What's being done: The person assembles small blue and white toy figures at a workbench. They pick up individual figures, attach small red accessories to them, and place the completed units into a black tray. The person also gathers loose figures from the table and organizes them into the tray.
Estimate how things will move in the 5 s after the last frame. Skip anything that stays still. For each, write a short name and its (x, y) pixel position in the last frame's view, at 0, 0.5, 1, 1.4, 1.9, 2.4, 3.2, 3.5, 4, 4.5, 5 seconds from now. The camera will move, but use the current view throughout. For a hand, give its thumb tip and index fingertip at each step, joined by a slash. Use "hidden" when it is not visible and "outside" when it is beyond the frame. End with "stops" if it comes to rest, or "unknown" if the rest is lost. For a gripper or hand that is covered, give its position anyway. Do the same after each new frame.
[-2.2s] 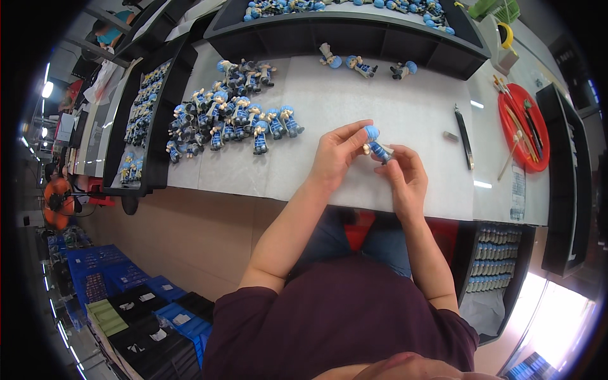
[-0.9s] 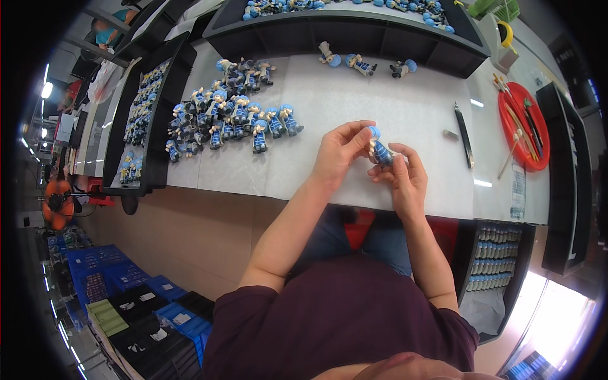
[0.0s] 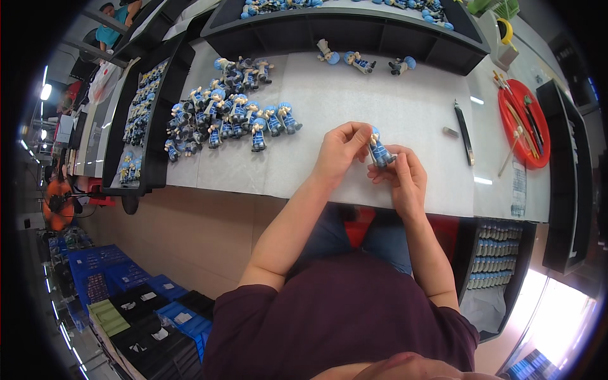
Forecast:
blue-haired toy figure: (379, 149) (375, 141) (376, 140) (377, 143) (502, 226) (459, 300) hidden hidden hidden hidden hidden
blue-haired toy figure: (403, 66) (403, 66) (403, 66) (403, 66) (403, 66) (403, 66) (403, 66) (403, 66) (396, 101) (381, 144) (378, 144)
left hand: (365, 126)/(373, 133) (357, 124)/(369, 114) (360, 128)/(368, 116) (364, 137)/(370, 123) (362, 148)/(369, 135) (352, 135)/(358, 125) (377, 162)/(384, 152) (383, 167)/(390, 158) (372, 138)/(376, 122) (368, 134)/(375, 122) (367, 132)/(376, 123)
right hand: (400, 153)/(384, 148) (388, 160)/(393, 145) (385, 162)/(397, 145) (382, 166)/(394, 147) (496, 240)/(506, 238) (457, 306)/(460, 306) (502, 256)/(506, 254) (432, 101)/(435, 80) (405, 108)/(406, 104) (378, 166)/(389, 147) (377, 167)/(389, 146)

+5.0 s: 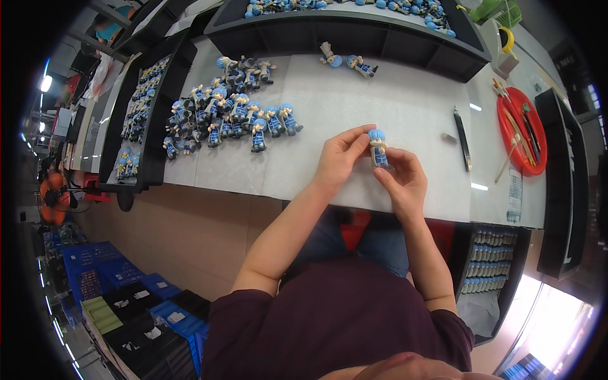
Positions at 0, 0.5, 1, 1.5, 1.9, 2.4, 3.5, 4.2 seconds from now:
black craft knife: (462, 139) (462, 139) (462, 139) (462, 139) (462, 139) (462, 139) (473, 125) (435, 150)
left hand: (367, 136)/(376, 127) (364, 134)/(373, 129) (361, 130)/(370, 127) (360, 131)/(370, 127) (361, 132)/(370, 125) (361, 132)/(370, 124) (366, 139)/(380, 135) (373, 155)/(387, 149)
right hand: (376, 171)/(389, 150) (375, 174)/(389, 151) (392, 163)/(389, 151) (387, 166)/(393, 151) (383, 168)/(394, 151) (381, 170)/(394, 150) (470, 125)/(471, 114) (404, 156)/(402, 146)

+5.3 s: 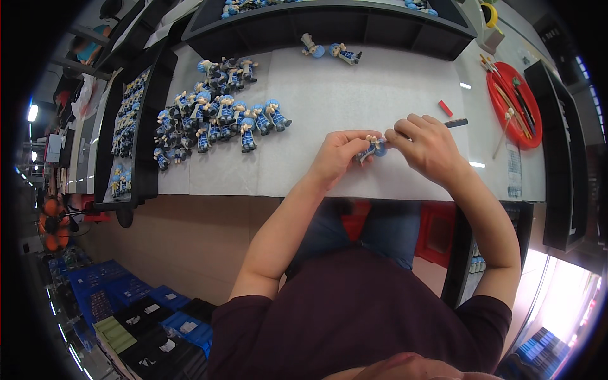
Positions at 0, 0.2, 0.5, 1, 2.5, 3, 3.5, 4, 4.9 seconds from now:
right hand: (398, 142)/(394, 135) (398, 142)/(395, 136) (398, 142)/(396, 138) (398, 142)/(397, 138) (397, 143)/(396, 138) (398, 143)/(398, 138) (407, 122)/(410, 117) (409, 126)/(405, 115) (399, 146)/(394, 132)

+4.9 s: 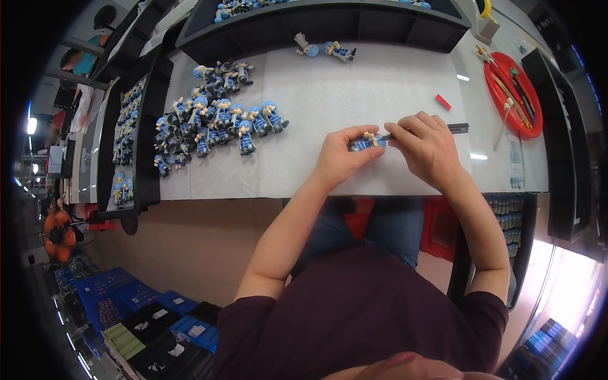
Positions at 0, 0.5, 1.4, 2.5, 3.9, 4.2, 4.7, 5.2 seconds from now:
blue-haired toy figure: (368, 143) (367, 143) (365, 142) (365, 139) (522, 236) (484, 275) (468, 274) hidden
black craft knife: (427, 132) (424, 129) (422, 129) (427, 123) (428, 111) stops
left hand: (382, 152)/(379, 133) (380, 150)/(376, 128) (381, 150)/(375, 127) (375, 141)/(372, 123) (344, 133)/(350, 124) (334, 129)/(341, 118) (340, 131)/(346, 121) (374, 148)/(381, 140)
right hand: (397, 141)/(392, 127) (395, 138)/(390, 131) (390, 139)/(389, 133) (395, 125)/(397, 118) (512, 238)/(522, 230) (483, 277)/(488, 272) (468, 275)/(470, 271) (515, 194)/(519, 185)

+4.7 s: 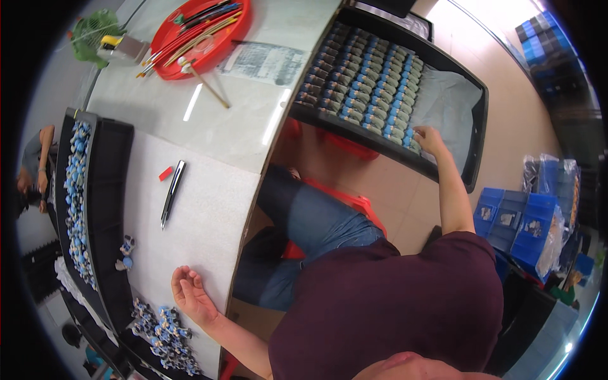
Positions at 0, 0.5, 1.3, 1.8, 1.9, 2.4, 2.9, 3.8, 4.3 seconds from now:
blue-haired toy figure: (127, 246) (127, 246) (171, 276) (178, 269) stops
black craft knife: (173, 194) (173, 194) (173, 194) (162, 168) (158, 149) (152, 174) stops
left hand: (181, 281)/(177, 267) (196, 265)/(191, 254) (166, 288)/(158, 272) (168, 283)/(162, 265) (167, 282)/(161, 265) (172, 280)/(164, 264) (174, 275)/(166, 260) stops
right hand: (416, 137)/(414, 130) (305, 77)/(296, 66) (182, 275)/(164, 273) (163, 170)/(156, 167) (161, 151)/(153, 148) (178, 258)/(172, 248) (195, 275)/(183, 261) stops

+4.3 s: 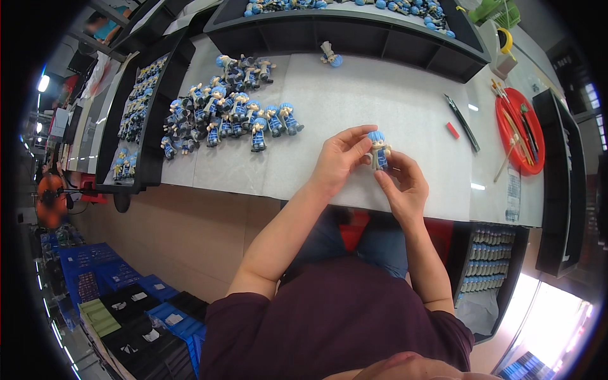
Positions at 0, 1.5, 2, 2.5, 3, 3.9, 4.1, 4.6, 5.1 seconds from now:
blue-haired toy figure: (379, 151) (304, 121) (311, 125) (318, 130) stops
blue-haired toy figure: (331, 56) (331, 55) (385, 127) (390, 151) (391, 153) (392, 155) (392, 155) (389, 149) (388, 156)
left hand: (367, 141)/(375, 128) (314, 132)/(312, 117) (350, 126)/(352, 108) (382, 139)/(390, 125) (381, 141)/(392, 129) (390, 159)/(394, 133) (390, 164)/(394, 134) (387, 160)/(390, 129) (379, 142)/(390, 130)
right hand: (377, 173)/(390, 151) (342, 77)/(332, 59) (397, 117)/(396, 97) (393, 171)/(400, 153) (387, 178)/(400, 156) (385, 178)/(398, 159) (389, 177)/(399, 158) (423, 154)/(430, 138) (458, 142)/(461, 128)

